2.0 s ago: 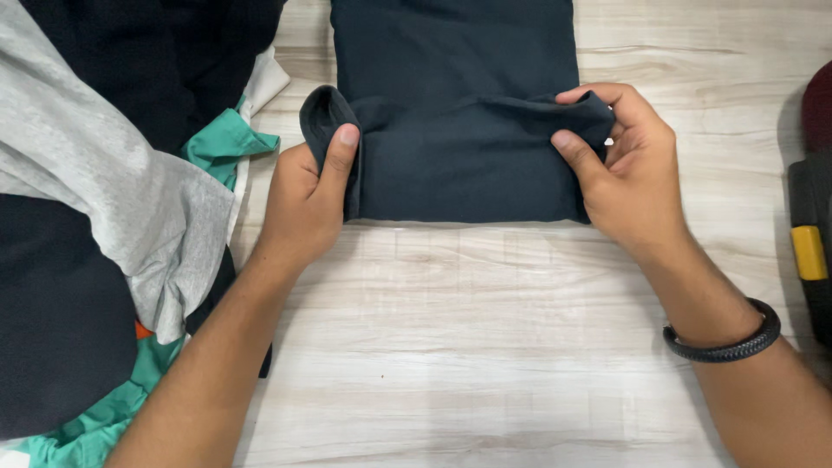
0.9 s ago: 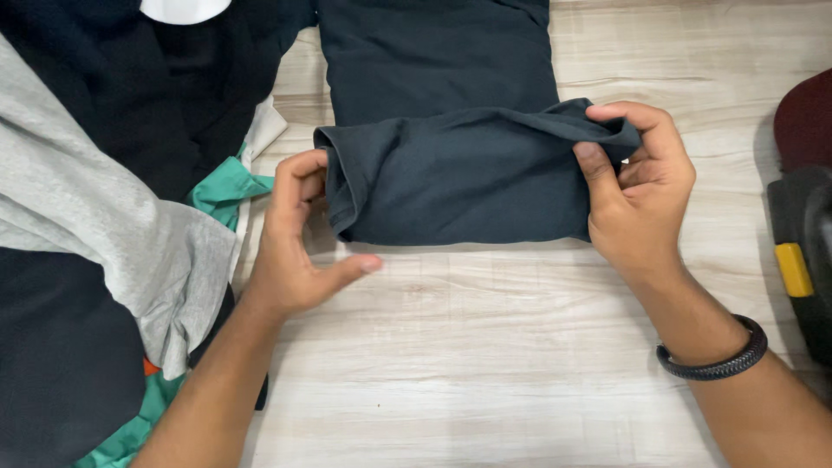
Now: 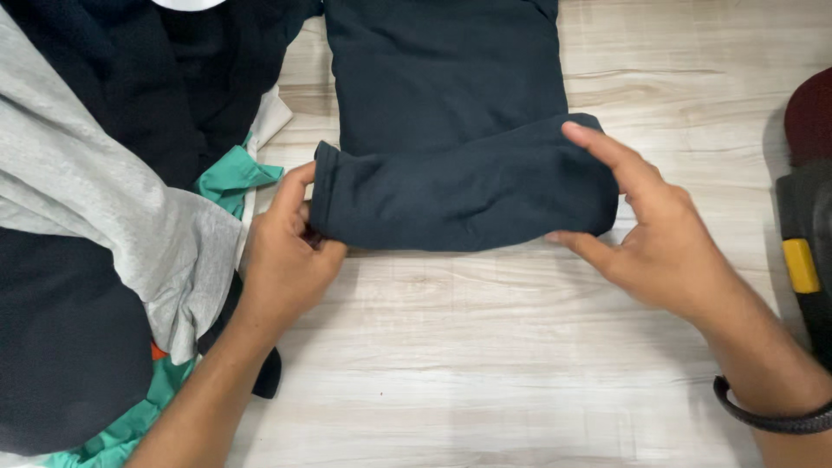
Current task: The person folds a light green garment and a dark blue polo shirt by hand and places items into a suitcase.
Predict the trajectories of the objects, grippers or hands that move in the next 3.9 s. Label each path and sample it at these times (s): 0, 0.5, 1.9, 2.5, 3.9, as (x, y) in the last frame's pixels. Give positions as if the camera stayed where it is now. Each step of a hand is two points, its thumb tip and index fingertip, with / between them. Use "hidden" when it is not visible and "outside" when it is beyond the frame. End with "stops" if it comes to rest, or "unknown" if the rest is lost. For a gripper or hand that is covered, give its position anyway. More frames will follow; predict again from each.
plain dark teal garment: (458, 146) (463, 158) (464, 195) (482, 195) (512, 222)
left hand: (349, 229)/(331, 166) (295, 244)/(299, 204) (380, 300)/(395, 252) (404, 300)/(385, 226) (396, 270)/(363, 206)
right hand: (552, 243)/(571, 127) (590, 233)/(589, 166) (579, 341)/(550, 248) (591, 252)/(588, 231) (645, 245)/(638, 207)

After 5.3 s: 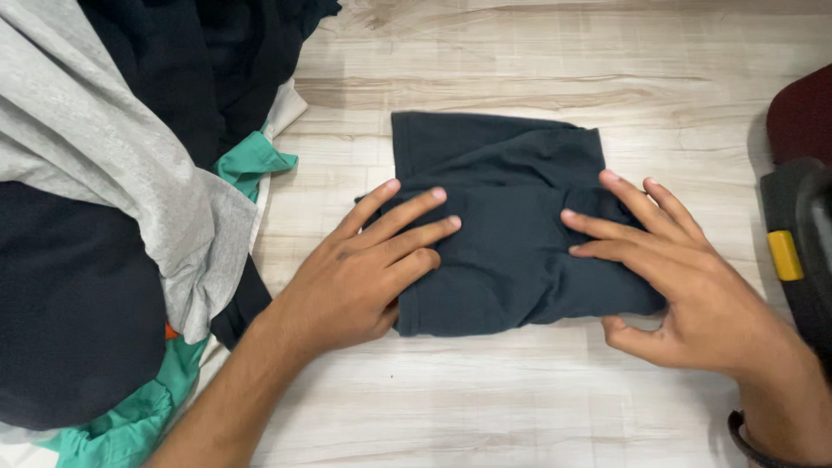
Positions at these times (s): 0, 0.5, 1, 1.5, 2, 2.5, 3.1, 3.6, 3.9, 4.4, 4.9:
plain dark teal garment: (504, 234) (484, 270) (480, 270) (480, 263) (593, 323) outside outside outside outside outside hidden
left hand: (413, 281)/(430, 271) (379, 242)/(387, 218) (448, 351)/(478, 245) (434, 315)/(460, 228) (487, 301)/(541, 264) outside outside outside outside outside outside
right hand: (610, 324)/(580, 258) (583, 263)/(605, 192) (568, 252)/(590, 169) (528, 312)/(506, 247) (641, 374)/(649, 303) outside outside outside outside unknown

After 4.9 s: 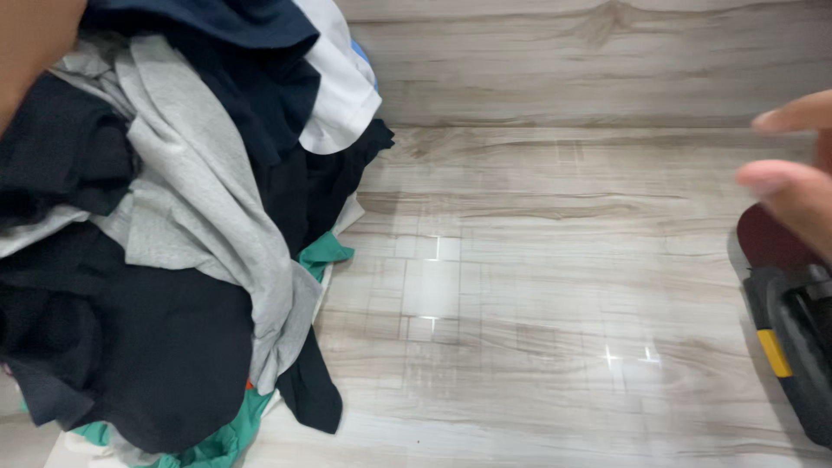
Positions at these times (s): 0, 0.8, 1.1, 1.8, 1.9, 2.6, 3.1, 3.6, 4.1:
navy T-shirt with cartoon print: (241, 58) (525, 174) (553, 262) (556, 242) (523, 255) (531, 277) (540, 267) (533, 315) (525, 278)
left hand: (250, 58)/(236, 41) (213, 139)/(173, 56) (316, 121)/(329, 73) (459, 236)/(432, 177) (463, 276)/(440, 226) (409, 272)/(391, 269) (423, 320)/(428, 284) (438, 301)/(435, 282) (421, 103)/(409, 77)
right hand: (680, 190)/(702, 127) (736, 238)/(722, 223) (601, 317)/(650, 252) (504, 294)/(499, 236) (508, 286)/(503, 245) (657, 344)/(668, 330) (623, 330)/(642, 302) (662, 320)/(677, 295) (686, 72)/(715, 36)

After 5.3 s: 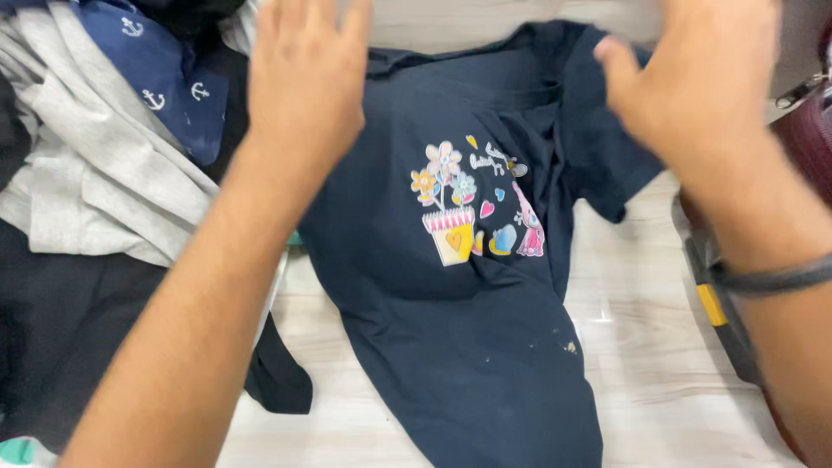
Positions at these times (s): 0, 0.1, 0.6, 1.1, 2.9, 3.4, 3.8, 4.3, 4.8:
navy T-shirt with cartoon print: (468, 247) (468, 247) (451, 246) (454, 248) (468, 265) (467, 249) (490, 285) (502, 326) (498, 304)
left hand: (366, 94)/(373, 42) (402, 158)/(398, 127) (370, 217)/(364, 201) (345, 248)/(329, 244) (293, 297)/(277, 242) (423, 286)/(401, 226) (461, 374)/(445, 320) (457, 318)/(433, 320) (442, 269)/(415, 223)
right hand: (572, 89)/(585, 33) (532, 159)/(544, 113) (542, 201)/(552, 174) (567, 207)/(563, 214) (664, 238)/(729, 172) (494, 291)/(512, 222) (511, 322)/(521, 281) (529, 259)/(551, 239) (524, 204)/(529, 202)

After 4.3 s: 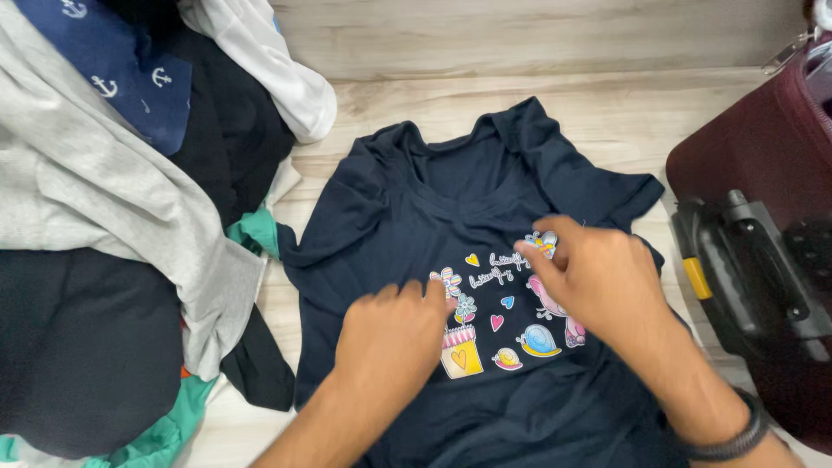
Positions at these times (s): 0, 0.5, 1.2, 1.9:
navy T-shirt with cartoon print: (494, 319) (491, 298) (486, 300) (508, 305)
left hand: (449, 310)/(425, 313) (434, 262)/(407, 215) (327, 224)/(283, 186) (287, 191)/(292, 185)
right hand: (520, 252)/(542, 233) (514, 198)/(519, 195) (507, 238)/(519, 185) (537, 262)/(540, 206)

